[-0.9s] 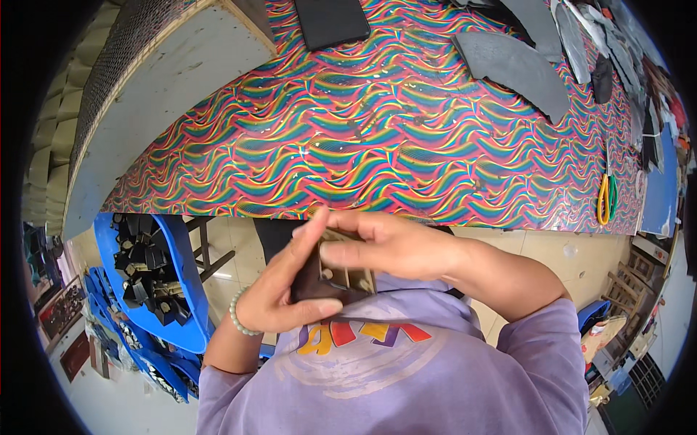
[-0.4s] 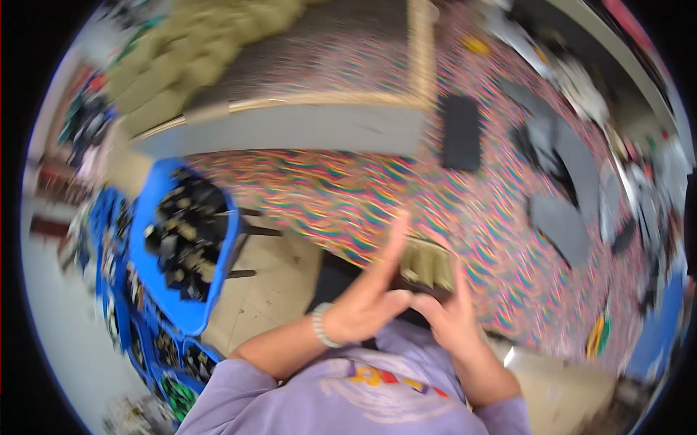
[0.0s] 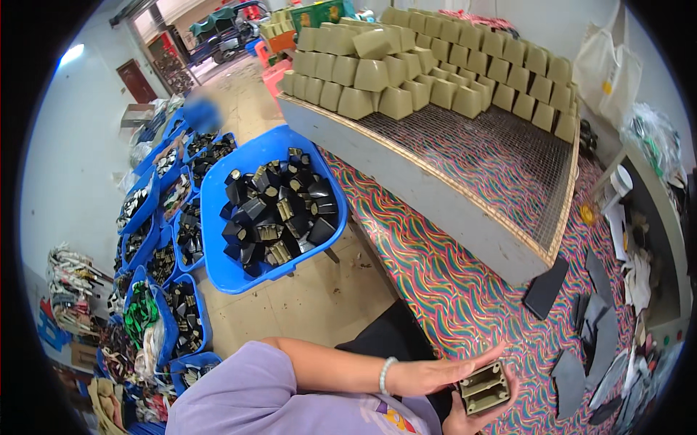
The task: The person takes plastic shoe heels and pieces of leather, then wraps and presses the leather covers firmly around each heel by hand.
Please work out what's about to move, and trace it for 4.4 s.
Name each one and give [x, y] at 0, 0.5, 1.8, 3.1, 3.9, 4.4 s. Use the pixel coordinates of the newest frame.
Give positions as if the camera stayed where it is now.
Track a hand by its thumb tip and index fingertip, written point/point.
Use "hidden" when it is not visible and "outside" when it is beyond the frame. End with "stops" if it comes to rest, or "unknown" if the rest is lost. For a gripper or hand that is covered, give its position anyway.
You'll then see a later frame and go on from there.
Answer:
plastic shoe heel wrapped in black leather: [484, 388] [493, 384] [510, 369] [479, 376] [470, 360] [478, 364]
left hand: [474, 368]/[501, 348] [494, 355]/[514, 353] [498, 348]/[510, 344] [489, 336]/[499, 355] [465, 334]/[480, 359] [465, 364]/[486, 352]
right hand: [452, 384]/[514, 370] [469, 394]/[530, 367] [475, 380]/[544, 361] [446, 386]/[518, 356] [529, 381]/[526, 350] [523, 356]/[510, 343]

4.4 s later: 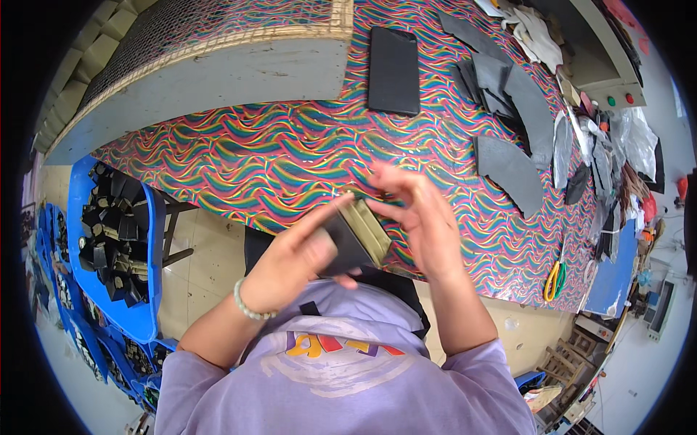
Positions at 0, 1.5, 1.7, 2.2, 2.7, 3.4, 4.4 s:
plastic shoe heel wrapped in black leather: [353, 237] [342, 228] [357, 242] [341, 190] [339, 191] [336, 185] [293, 262]
left hand: [333, 252]/[356, 212] [318, 212]/[351, 173] [359, 283]/[366, 193] [346, 226]/[348, 154] [335, 220]/[333, 156] [304, 173]/[289, 128] [277, 281]/[263, 228]
right hand: [414, 188]/[384, 177] [320, 269]/[380, 191] [351, 290]/[385, 186] [375, 223]/[393, 159] [341, 215]/[335, 154] [379, 158]/[357, 146] [334, 223]/[329, 225]

